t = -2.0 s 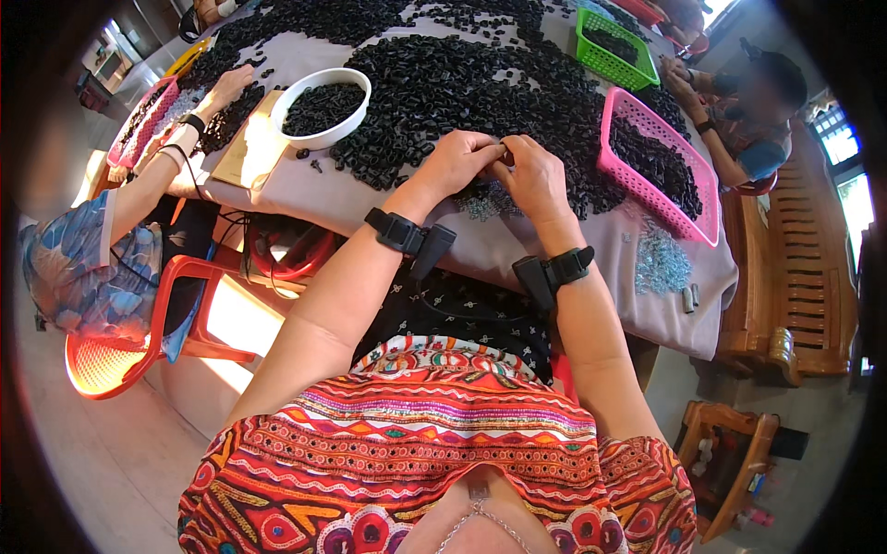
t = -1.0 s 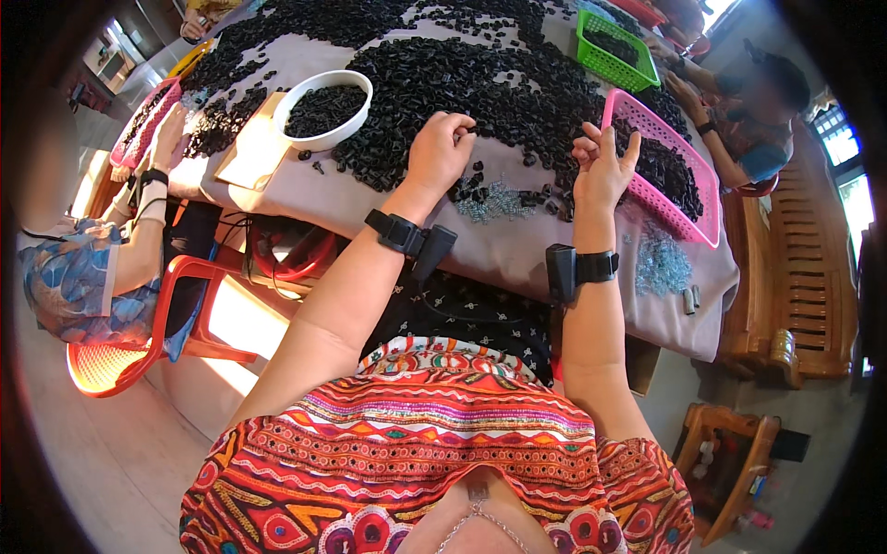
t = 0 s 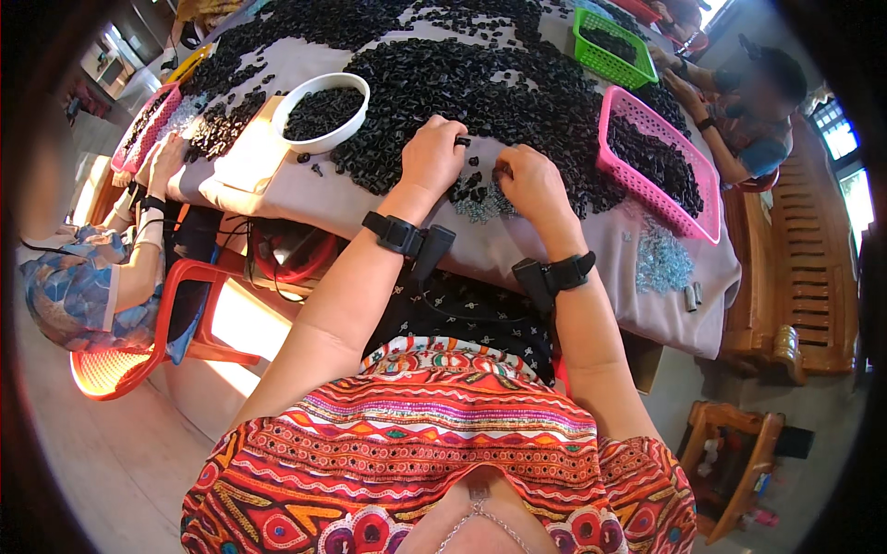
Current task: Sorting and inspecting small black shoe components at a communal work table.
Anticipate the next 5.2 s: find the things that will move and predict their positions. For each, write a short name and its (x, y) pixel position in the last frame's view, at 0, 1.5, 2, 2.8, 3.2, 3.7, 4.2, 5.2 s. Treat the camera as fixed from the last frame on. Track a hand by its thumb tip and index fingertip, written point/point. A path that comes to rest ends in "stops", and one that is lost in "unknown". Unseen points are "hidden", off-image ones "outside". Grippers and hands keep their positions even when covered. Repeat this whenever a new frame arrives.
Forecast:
small black plastic component: (462, 141) (503, 143) (477, 121) (483, 125) (502, 139) stops
left hand: (460, 144)/(463, 133) (500, 150)/(505, 146) (478, 126)/(479, 119) (478, 130)/(479, 122) (495, 147)/(499, 141) stops
right hand: (501, 171)/(500, 163) (509, 135)/(510, 129) (505, 147)/(505, 142) (492, 160)/(491, 151) (513, 136)/(509, 129) (513, 137)/(511, 132) (510, 138)/(508, 134) (507, 141)/(504, 137)

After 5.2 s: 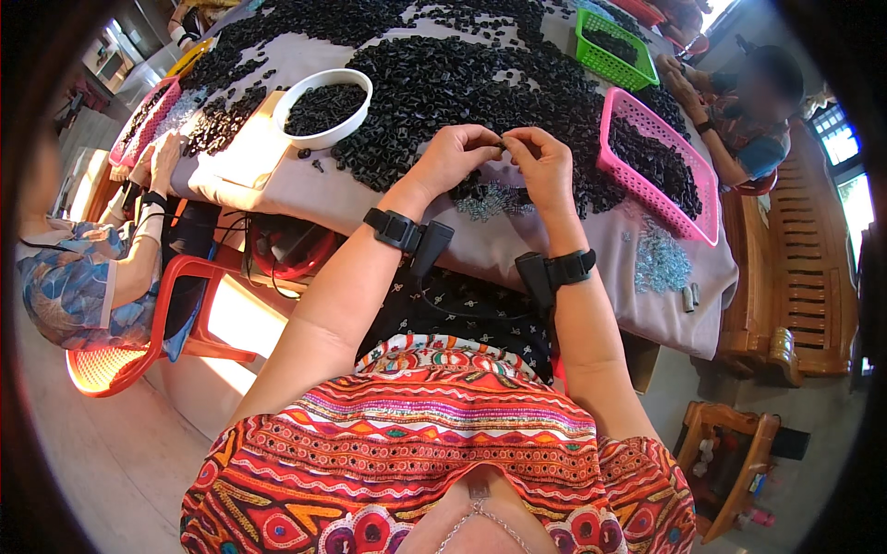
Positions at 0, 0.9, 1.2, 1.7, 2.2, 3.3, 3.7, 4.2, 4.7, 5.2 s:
small black plastic component: (500, 144) (498, 143) (502, 139) (499, 142) (501, 141) (495, 147) (523, 136) (510, 151) (510, 150) (505, 155)
left hand: (497, 152)/(503, 145) (498, 155)/(503, 149) (496, 151)/(501, 144) (498, 151)/(503, 145) (497, 146)/(502, 145) (498, 147)/(500, 154) (461, 111)/(462, 120) (472, 131)/(470, 125) (447, 115)/(436, 95) (478, 133)/(471, 112)
right hand: (509, 141)/(506, 137) (500, 147)/(502, 139) (508, 145)/(508, 137) (508, 142)/(508, 137) (509, 141)/(507, 134) (490, 163)/(496, 143) (503, 138)/(515, 135) (498, 154)/(508, 147) (494, 158)/(506, 148) (489, 163)/(502, 150)

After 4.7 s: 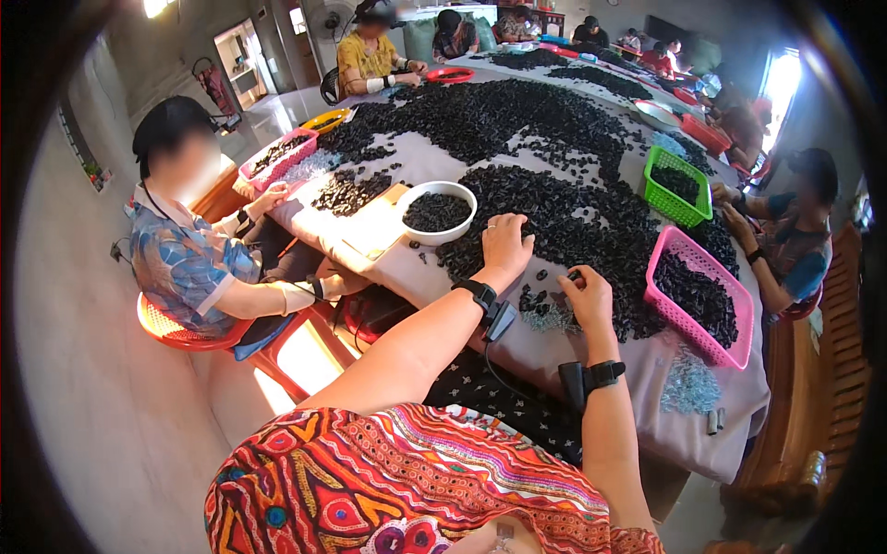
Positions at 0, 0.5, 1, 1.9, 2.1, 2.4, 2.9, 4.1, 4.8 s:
small black plastic component: (574, 276) (569, 280) (581, 267) (591, 272) (598, 275) (681, 259) hidden hidden hidden
left hand: (530, 238)/(524, 220) (552, 258)/(549, 239) (520, 264)/(518, 248) (570, 274)/(571, 251) (569, 274)/(571, 259) (563, 267)/(563, 262) (558, 254)/(559, 249) (553, 260)/(555, 255) (549, 263)/(551, 256)
right hand: (560, 281)/(572, 274) (556, 284)/(568, 275) (566, 270)/(579, 263) (579, 273)/(587, 267) (584, 275)/(592, 269) (662, 258)/(676, 251) (622, 295)/(632, 286) (544, 318)/(542, 308) (587, 314)/(591, 313)

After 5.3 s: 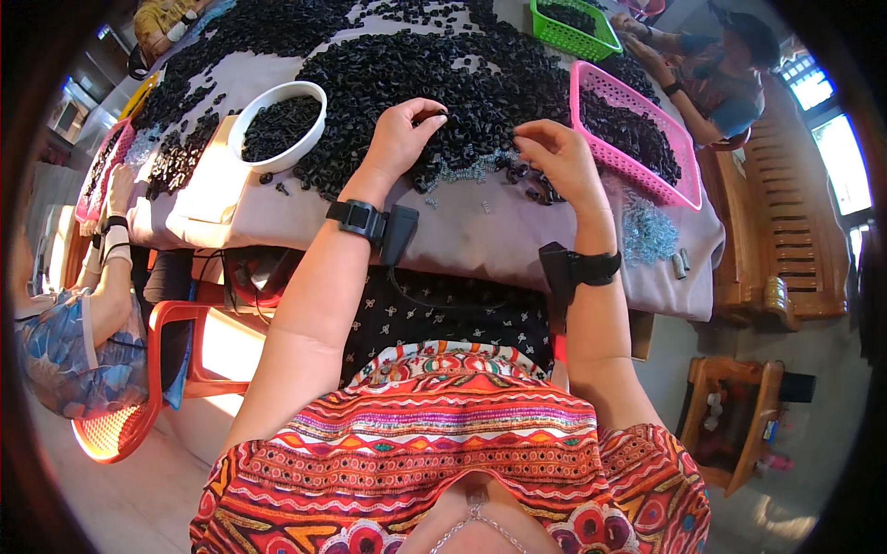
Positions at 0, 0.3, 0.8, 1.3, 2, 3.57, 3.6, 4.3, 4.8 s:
small black plastic component: (439, 114) (434, 115) (432, 120) (428, 119) (416, 124) (456, 143) (458, 144) (449, 139) (449, 132)
left hand: (441, 119)/(441, 111) (437, 121)/(438, 113) (434, 126)/(436, 117) (428, 127)/(429, 116) (416, 127)/(416, 121) (452, 155)/(455, 143) (453, 156)/(456, 145) (446, 146)/(449, 138) (443, 139)/(446, 132)
right hand: (514, 144)/(513, 136) (506, 166)/(507, 165) (471, 205)/(476, 204) (425, 207)/(418, 197) (476, 159)/(475, 152) (464, 139)/(464, 130) (464, 138)/(465, 129) (461, 145)/(454, 128) (463, 147)/(456, 123)

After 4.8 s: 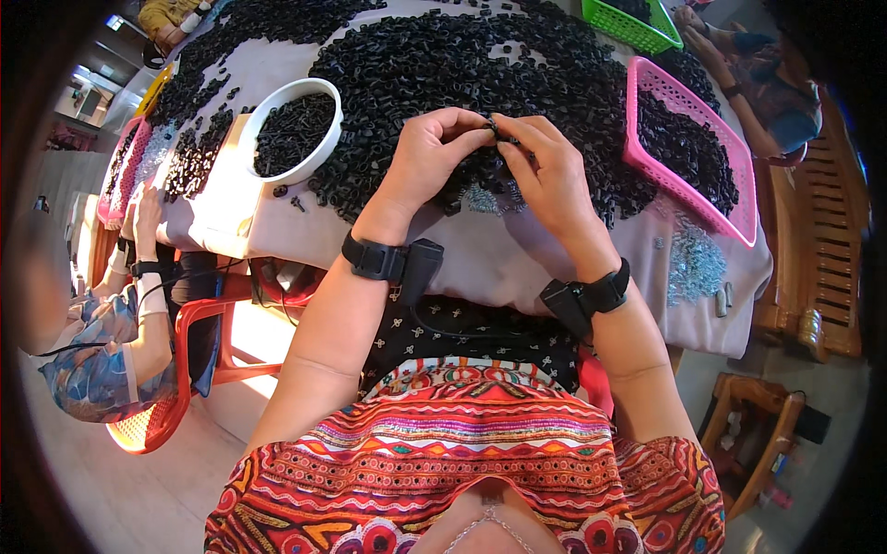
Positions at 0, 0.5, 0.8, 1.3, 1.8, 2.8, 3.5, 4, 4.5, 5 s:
small black plastic component: (493, 127) (478, 118) (477, 119) (478, 118) (503, 141) (505, 141) (504, 139) (670, 129) hidden hidden
left hand: (486, 135)/(490, 126) (477, 124)/(478, 117) (478, 125)/(477, 117) (480, 126)/(477, 118) (499, 152)/(500, 140) (499, 143)/(503, 140) (506, 142)/(510, 147) (489, 145)/(490, 133) (485, 160)/(485, 147) (485, 167)/(486, 150)
right hand: (508, 147)/(501, 120) (507, 170)/(503, 158) (501, 189)/(501, 178) (508, 189)/(504, 181) (511, 145)/(510, 132) (494, 161)/(504, 131) (500, 156)/(502, 128) (647, 113)/(671, 96) (532, 161)/(532, 150) (526, 178)/(521, 172)

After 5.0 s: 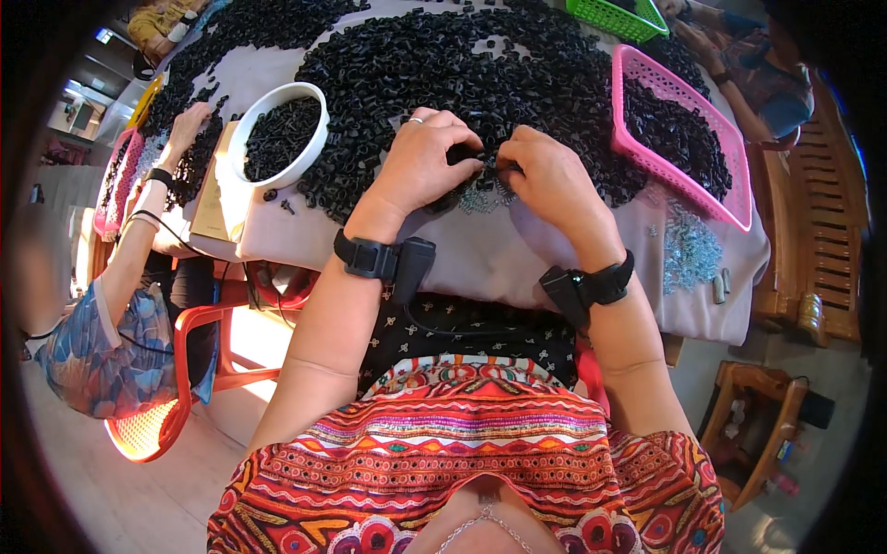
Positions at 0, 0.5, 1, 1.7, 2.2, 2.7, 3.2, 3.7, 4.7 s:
small black plastic component: (480, 155) (478, 152) (478, 142) (482, 126) (497, 139) (488, 132) (470, 108) (470, 108) (495, 138)
left hand: (472, 163)/(473, 146) (472, 161)/(473, 145) (476, 150)/(474, 136) (479, 131)/(487, 119) (490, 148)/(497, 132) (485, 138)/(491, 125) (468, 114)/(472, 102) (466, 115)/(471, 105) (489, 149)/(494, 136)
right hand: (514, 172)/(509, 166) (506, 164)/(507, 153) (510, 155)/(509, 142) (507, 146)/(507, 134) (510, 145)/(508, 133) (503, 138)/(491, 122) (494, 171)/(486, 159) (491, 169)/(483, 155) (507, 140)/(496, 123)

